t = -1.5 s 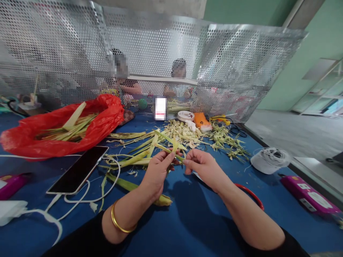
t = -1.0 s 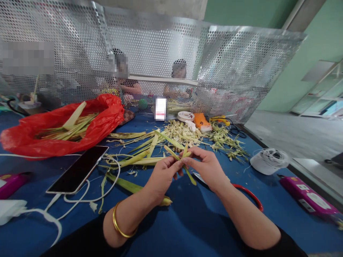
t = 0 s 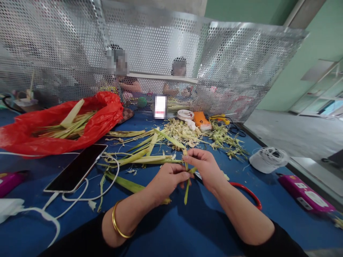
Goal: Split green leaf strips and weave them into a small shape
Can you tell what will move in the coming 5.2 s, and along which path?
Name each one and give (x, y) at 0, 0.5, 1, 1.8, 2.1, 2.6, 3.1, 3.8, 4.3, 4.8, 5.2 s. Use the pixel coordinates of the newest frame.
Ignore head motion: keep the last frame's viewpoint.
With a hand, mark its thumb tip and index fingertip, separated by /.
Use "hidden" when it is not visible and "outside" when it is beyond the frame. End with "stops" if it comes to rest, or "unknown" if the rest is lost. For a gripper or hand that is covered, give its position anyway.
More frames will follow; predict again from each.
woven green leaf strips: (188, 172) (182, 160) (187, 159) (187, 158) (180, 154) (181, 153) (179, 156) (180, 154) (180, 159) (187, 157) (184, 158)
left hand: (194, 173)/(195, 179) (186, 159)/(187, 165) (190, 164)/(189, 172) (187, 158)/(187, 162) (181, 154)/(180, 157) (183, 155)/(181, 157) (174, 152)/(173, 155) (181, 162)/(174, 154) (184, 161)/(182, 159) (187, 160)/(187, 153) (179, 161)/(181, 155)
right hand: (183, 155)/(188, 161) (182, 155)/(183, 160) (187, 152)/(189, 158) (186, 151)/(187, 156) (182, 155)/(184, 156) (181, 158)/(182, 155) (180, 159)/(182, 156) (181, 158)/(181, 154) (180, 157)/(183, 157) (190, 147)/(190, 146) (218, 150)/(216, 150)

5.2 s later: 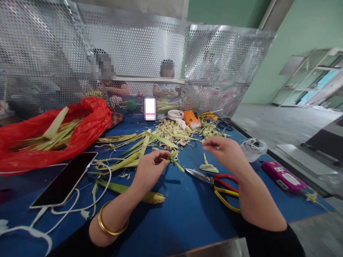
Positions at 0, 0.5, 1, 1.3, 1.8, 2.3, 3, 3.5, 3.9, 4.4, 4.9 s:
short pale leaf piece: (209, 168) (209, 169) (211, 157) (182, 159) (165, 160) (168, 159) (166, 163) (168, 159) (170, 162) (168, 161) (166, 162)
left hand: (171, 161)/(172, 155) (171, 163)/(169, 147) (168, 161)/(159, 143) (174, 154)/(171, 149) (170, 155)/(169, 158) (171, 155)/(169, 158) (168, 152)/(166, 156) (173, 157)/(170, 161) (174, 159)/(171, 162) (172, 158)/(169, 160) (173, 159)/(170, 158)
right hand: (206, 146)/(204, 147) (213, 170)/(214, 170) (211, 159)/(214, 156) (184, 157)/(186, 150) (172, 156)/(173, 158) (172, 159)/(174, 160) (169, 163)/(173, 168) (172, 157)/(174, 164) (173, 157)/(175, 163) (174, 158)/(174, 160) (177, 158)/(175, 161)

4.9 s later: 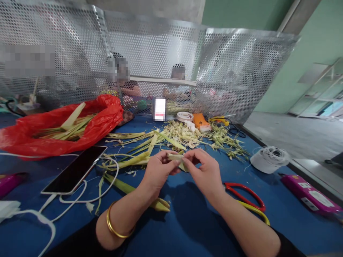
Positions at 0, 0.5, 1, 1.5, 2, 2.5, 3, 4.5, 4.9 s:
short pale leaf piece: (177, 159) (179, 158) (178, 158) (177, 155) (172, 154) (174, 156) (175, 155) (181, 154) (178, 153)
left hand: (182, 159)/(179, 158) (175, 154)/(179, 157) (171, 155)/(174, 151) (174, 152)/(178, 158) (174, 152)/(172, 159) (179, 156)/(178, 161) (179, 158)/(178, 160) (187, 163)/(186, 164) (183, 161)/(178, 164)
right hand: (186, 158)/(185, 162) (184, 158)/(180, 157) (188, 161)/(182, 163) (190, 161)/(183, 162) (195, 163)/(191, 167) (183, 163)/(178, 168) (180, 167)/(177, 163) (185, 162)/(188, 155) (185, 162)/(184, 164)

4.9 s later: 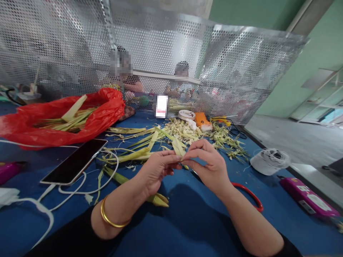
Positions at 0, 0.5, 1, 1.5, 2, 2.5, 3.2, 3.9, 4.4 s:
left hand: (184, 158)/(179, 160) (184, 158)/(180, 160) (187, 158)/(182, 157) (190, 162)/(185, 159) (182, 157)/(179, 155) (183, 152)/(181, 157) (186, 155)/(185, 161) (182, 153)/(182, 156) (181, 157)/(181, 158)
right hand: (185, 158)/(184, 160) (186, 156)/(186, 161) (186, 156)/(188, 157) (184, 156)/(188, 153) (186, 157)/(182, 159) (187, 156)/(183, 161) (188, 157)/(189, 160) (192, 150)/(193, 149) (186, 155)/(184, 158)

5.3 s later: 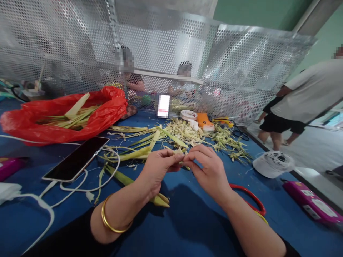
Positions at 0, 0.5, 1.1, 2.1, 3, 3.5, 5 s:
right hand: (185, 159)/(186, 164) (188, 159)/(189, 165) (190, 156)/(189, 160) (190, 156)/(192, 155) (192, 153)/(193, 150) (188, 155)/(184, 157) (189, 154)/(191, 147)

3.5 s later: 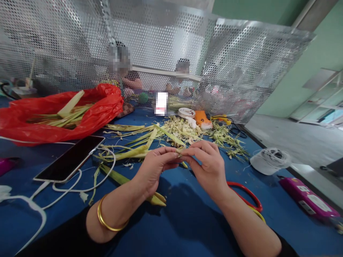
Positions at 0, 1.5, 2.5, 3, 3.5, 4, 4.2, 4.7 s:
right hand: (185, 154)/(181, 155) (185, 152)/(188, 145) (183, 154)/(182, 158) (184, 154)/(179, 158) (182, 154)/(180, 158) (185, 154)/(179, 159) (182, 155)/(178, 158) (188, 152)/(186, 156)

